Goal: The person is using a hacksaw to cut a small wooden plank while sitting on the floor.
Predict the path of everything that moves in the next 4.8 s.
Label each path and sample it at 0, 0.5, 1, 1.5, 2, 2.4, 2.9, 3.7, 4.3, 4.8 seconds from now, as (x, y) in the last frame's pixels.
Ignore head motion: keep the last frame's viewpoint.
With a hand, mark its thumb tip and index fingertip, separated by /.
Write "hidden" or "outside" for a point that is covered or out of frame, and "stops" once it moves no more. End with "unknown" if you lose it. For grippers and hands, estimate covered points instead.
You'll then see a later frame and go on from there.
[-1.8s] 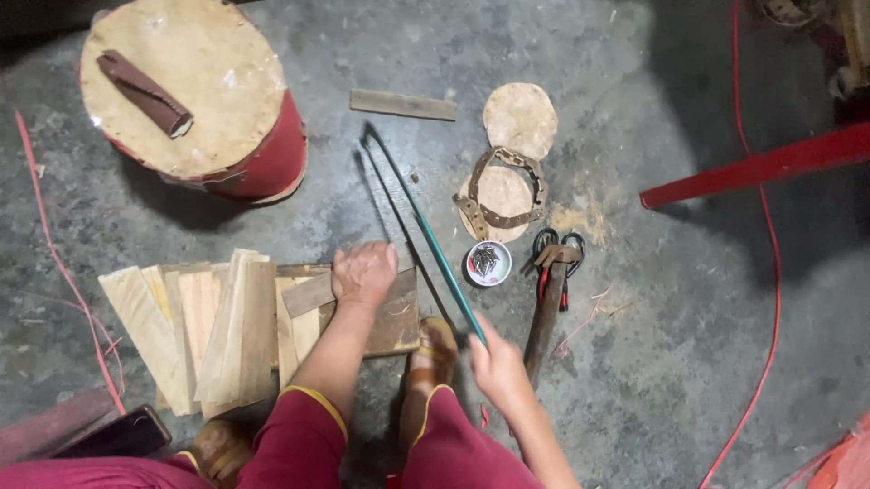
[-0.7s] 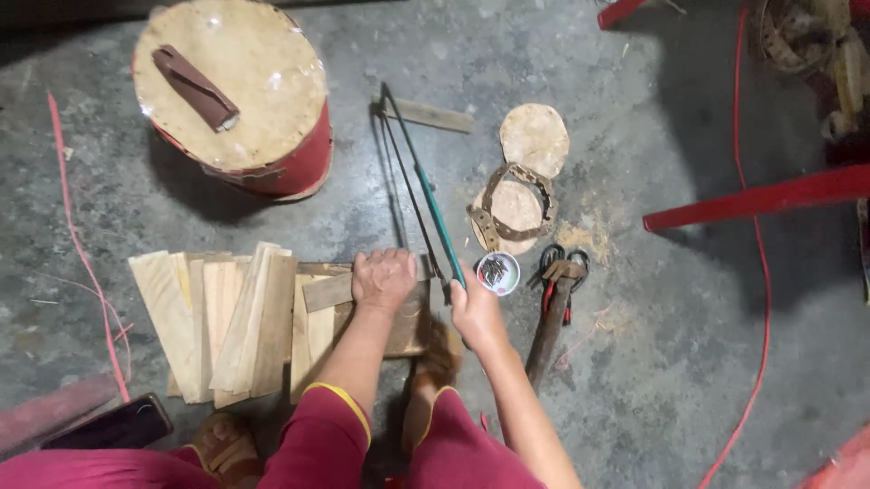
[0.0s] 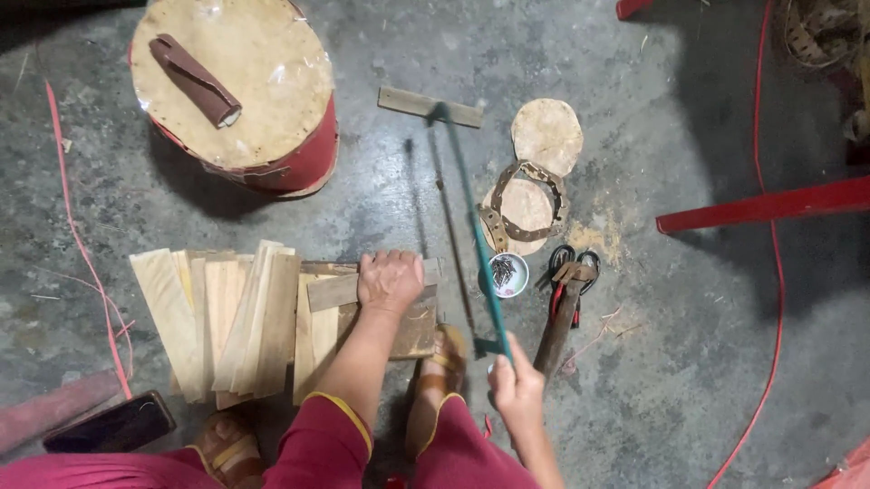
teal hacksaw: (474, 228) (455, 247) (476, 294) (456, 240) (465, 269) (472, 294) (440, 219) (444, 240) (434, 220) (447, 242)
right hand: (501, 358)/(504, 331) (485, 368)/(487, 337) (509, 414)/(501, 378) (509, 344)/(501, 320) (502, 381)/(501, 350) (510, 423)/(500, 382) (466, 338)/(469, 306) (468, 357)/(474, 324) (464, 332)/(466, 302) (471, 362)/(474, 331)

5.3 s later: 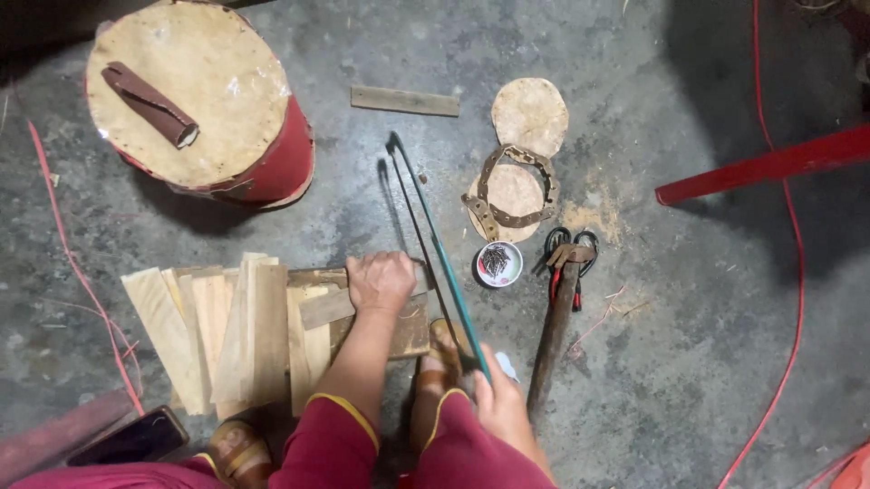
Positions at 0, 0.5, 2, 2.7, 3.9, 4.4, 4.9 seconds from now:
teal hacksaw: (443, 258) (436, 247) (465, 297) (450, 278) (464, 249) (439, 254) (456, 245)
left hand: (400, 259)/(402, 289) (402, 254)/(401, 287) (403, 256)/(404, 283) (399, 252)/(403, 279) (406, 263)/(398, 266) stops
right hand: (479, 376)/(480, 345) (471, 364)/(471, 330) (496, 422)/(501, 391) (486, 404)/(488, 368) (494, 382)/(499, 353) (477, 370)/(475, 343) (490, 370)/(492, 341)

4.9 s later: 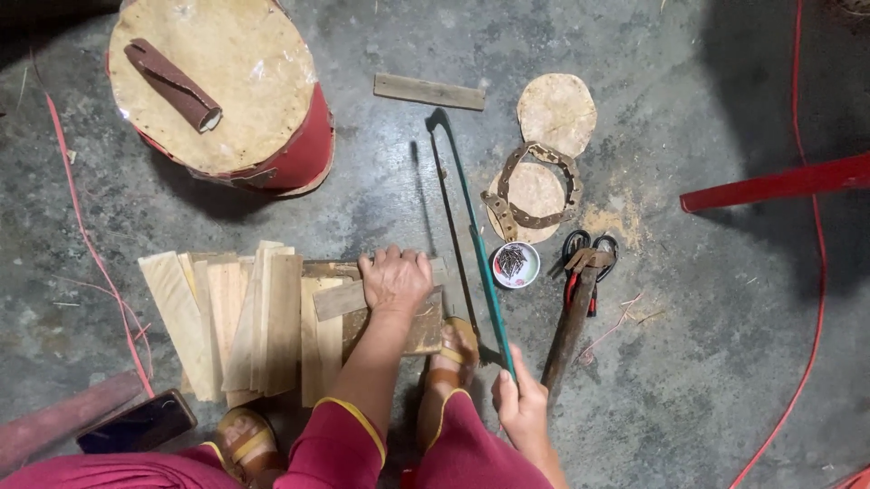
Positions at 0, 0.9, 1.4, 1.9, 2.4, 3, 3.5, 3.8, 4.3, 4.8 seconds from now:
teal hacksaw: (477, 244) (467, 259) (461, 258) (438, 214) (467, 250) (474, 260) (462, 246) (455, 226) (482, 289) (465, 251)
right hand: (506, 374)/(509, 345) (502, 382)/(503, 349) (499, 385)/(501, 349) (473, 332)/(478, 299) (500, 370)/(500, 335) (506, 377)/(508, 343) (485, 373)/(492, 336) (481, 341)/(487, 306) (508, 418)/(512, 378) (480, 375)/(485, 337)

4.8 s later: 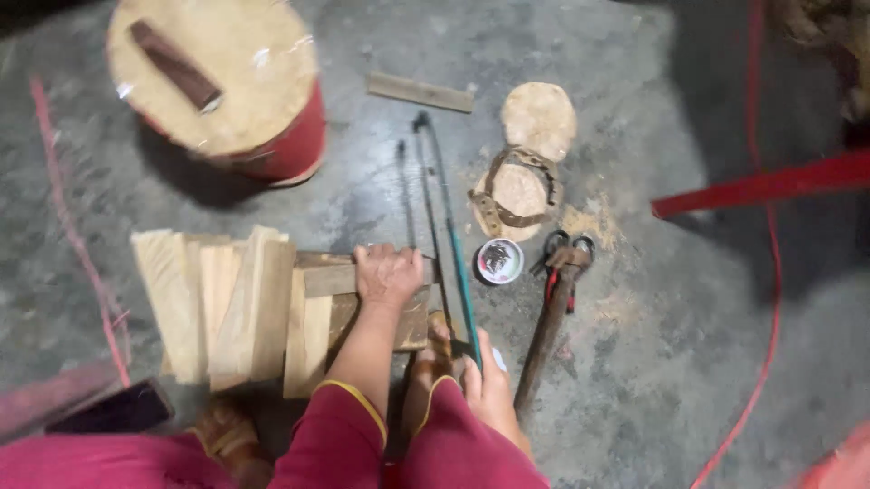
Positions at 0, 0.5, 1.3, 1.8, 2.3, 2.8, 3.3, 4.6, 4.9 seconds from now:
teal hacksaw: (455, 242) (435, 243) (456, 261) (442, 232) (433, 219) (452, 250) (472, 298) (475, 226) (454, 246)
small grey-brown wooden plank: (352, 278) (359, 295) stops
left hand: (413, 253)/(406, 265) (420, 250)/(409, 271) (421, 253)/(407, 271) (418, 255)/(408, 274) (418, 253)/(406, 275) (418, 251)/(406, 288) (419, 253)/(410, 278) stops
right hand: (471, 360)/(475, 324) (460, 359)/(468, 326) (481, 373)/(479, 341) (470, 345)/(470, 311) (463, 320)/(465, 292) (488, 360)/(486, 330) (504, 414)/(505, 383) (501, 351)/(508, 321) (488, 366)/(491, 335)

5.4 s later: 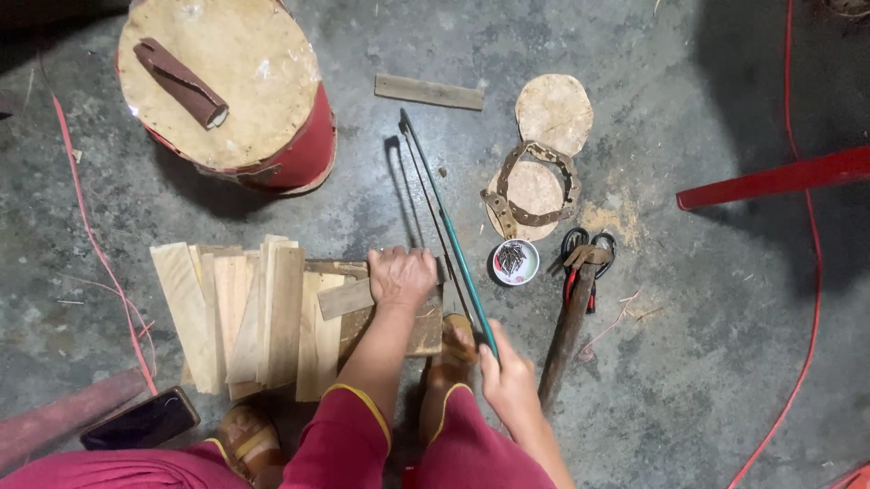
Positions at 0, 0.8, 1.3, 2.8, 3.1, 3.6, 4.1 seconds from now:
teal hacksaw: (450, 231) (478, 284) (486, 303) (468, 273) (501, 323) (497, 321) (509, 322)
right hand: (484, 352)/(486, 321) (516, 401)/(514, 371) (529, 427)/(524, 398) (504, 393)/(510, 357) (542, 441)/(543, 411) (541, 444)/(537, 411) (567, 445)/(567, 409)

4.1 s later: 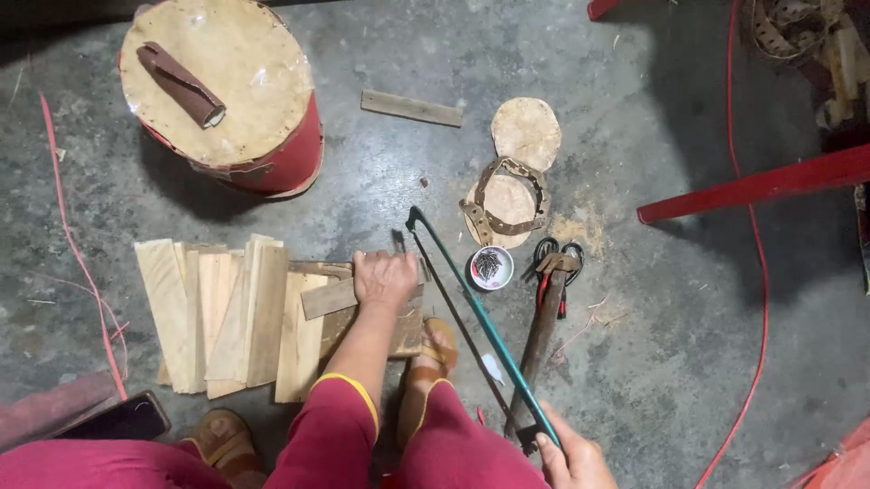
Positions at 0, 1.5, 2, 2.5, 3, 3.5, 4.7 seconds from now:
teal hacksaw: (485, 319) (477, 336) (477, 312) (477, 284) (476, 251) (439, 247) (437, 243)
left hand: (410, 255)/(401, 291) (408, 254)/(398, 278) (406, 253)/(397, 265) (406, 256)/(398, 280) (402, 256)/(395, 285) stops
right hand: (539, 433)/(540, 401) (530, 467)/(528, 435) unknown

